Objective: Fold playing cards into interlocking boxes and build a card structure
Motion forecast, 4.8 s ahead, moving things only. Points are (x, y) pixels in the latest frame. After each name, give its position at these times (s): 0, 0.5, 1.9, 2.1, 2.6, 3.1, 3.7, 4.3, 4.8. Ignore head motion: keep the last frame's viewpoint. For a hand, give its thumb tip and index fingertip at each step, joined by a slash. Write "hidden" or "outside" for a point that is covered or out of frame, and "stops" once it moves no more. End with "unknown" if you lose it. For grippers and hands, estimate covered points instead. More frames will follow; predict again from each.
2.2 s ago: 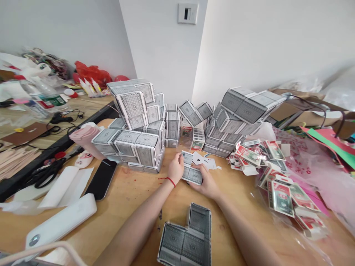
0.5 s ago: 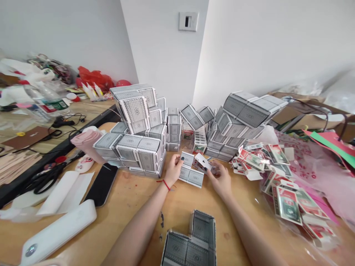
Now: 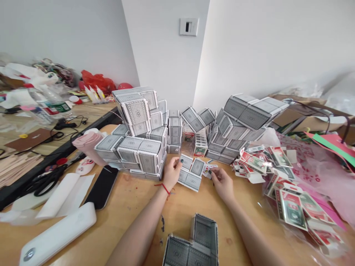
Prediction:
interlocked grey playing card piece: (190, 174) (188, 185) (184, 180) (185, 180) (183, 180) (183, 181) (184, 182) stops
grey-backed clubs playing card: (210, 168) (199, 167) (210, 171) (211, 168) (208, 171) (206, 174) (205, 175) stops
left hand: (182, 163)/(181, 160) (186, 175)/(188, 173) (184, 170)/(184, 165) (185, 171)/(184, 165) (184, 170)/(183, 165) (183, 170)/(181, 163) (185, 172)/(185, 167) (189, 174)/(189, 168) (193, 176)/(192, 170)
right hand: (212, 172)/(210, 171) (198, 179)/(202, 160) (217, 172)/(218, 166) (218, 172)/(222, 170) (213, 173)/(215, 164) (212, 175)/(211, 166) (210, 176)/(209, 168) (207, 177)/(208, 171) (205, 178)/(207, 175)

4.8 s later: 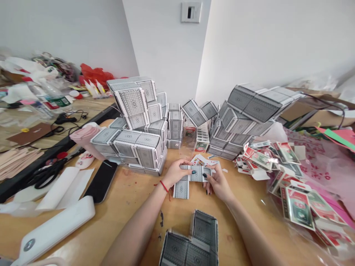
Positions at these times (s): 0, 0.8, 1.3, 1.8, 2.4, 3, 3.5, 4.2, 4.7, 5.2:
interlocked grey playing card piece: (186, 179) (186, 179) (186, 179) (187, 180) (187, 180) (188, 179) (188, 178) (197, 176) (200, 170) (191, 173)
left hand: (193, 172)/(192, 166) (190, 172)/(191, 166) (192, 172)/(191, 166) (192, 172)/(192, 167) (191, 172)/(192, 166) (192, 170)/(191, 165) (192, 170)/(192, 165) (194, 168)/(195, 164) (191, 171)/(189, 170) (181, 162)/(183, 147)
right hand: (206, 174)/(208, 171) (208, 173)/(212, 175) (207, 173)/(211, 176) (208, 172)/(211, 176) (206, 173)/(210, 177) (208, 171)/(212, 175) (207, 171)/(210, 175) (209, 174)/(208, 182) (208, 190)/(202, 182) (205, 190)/(198, 169)

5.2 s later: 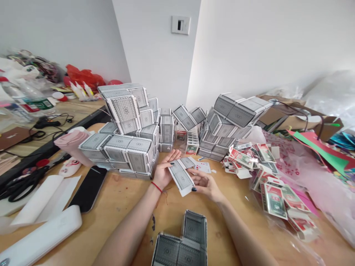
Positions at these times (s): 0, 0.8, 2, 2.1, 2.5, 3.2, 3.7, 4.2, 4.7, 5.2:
interlocked grey playing card piece: (182, 175) (184, 167) stops
left hand: (173, 165)/(175, 151) (183, 170)/(184, 162) (189, 175)/(189, 169) (189, 175)/(189, 169) (190, 173)/(189, 168) (190, 173)/(189, 166) (191, 173)/(191, 166) (190, 173)/(190, 167) (189, 171)/(188, 167) (179, 165)/(182, 162)
right hand: (195, 191)/(189, 171) (204, 169)/(201, 168) (201, 171)/(203, 177) (202, 170)/(203, 177) (199, 171)/(196, 169) (203, 167)/(192, 164) (200, 168)/(193, 165) (202, 169)/(198, 177) (198, 171)/(200, 183) (203, 169)/(200, 177)

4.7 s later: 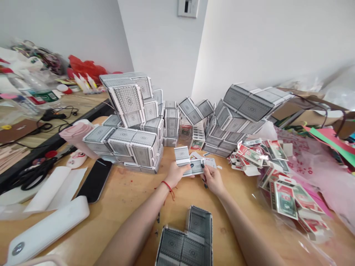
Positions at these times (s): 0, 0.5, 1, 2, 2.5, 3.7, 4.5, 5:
interlocked grey playing card piece: (189, 164) (189, 165) (183, 159) (184, 156) (184, 156) hidden (186, 156) (188, 157)
red face playing card: hidden hidden (201, 165) (208, 162) (197, 173) stops
left hand: (194, 167)/(193, 162) (184, 160)/(187, 157) (179, 154)/(178, 151) (179, 154)/(176, 151) (178, 153)/(175, 150) unknown
right hand: (204, 167)/(205, 178) (209, 164)/(205, 173) (199, 171)/(205, 157) (211, 168)/(212, 167) (204, 174)/(203, 179) (202, 171)/(202, 176) stops

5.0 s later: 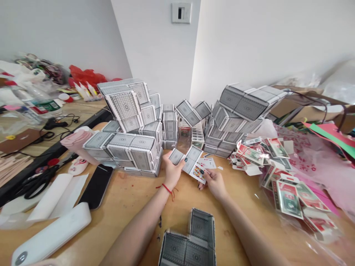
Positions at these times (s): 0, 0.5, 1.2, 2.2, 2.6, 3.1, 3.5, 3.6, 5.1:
interlocked grey playing card piece: (188, 159) (191, 161) (193, 161) (194, 160) (196, 159) (194, 168) (198, 173) stops
left hand: (183, 161)/(172, 153) (187, 163)/(176, 155) (188, 163)/(178, 155) (192, 166)/(180, 154) (186, 161)/(179, 155) (185, 163)/(179, 152) (191, 170)/(192, 163) (191, 170)/(192, 163) (193, 167)/(193, 162)
right hand: (202, 171)/(201, 177) (202, 171)/(201, 178) (202, 171)/(200, 176) (204, 169)/(204, 173) (208, 167)/(203, 167) (210, 172)/(209, 157) (210, 166)/(209, 167) (210, 166)/(209, 169) (208, 168)/(209, 169)

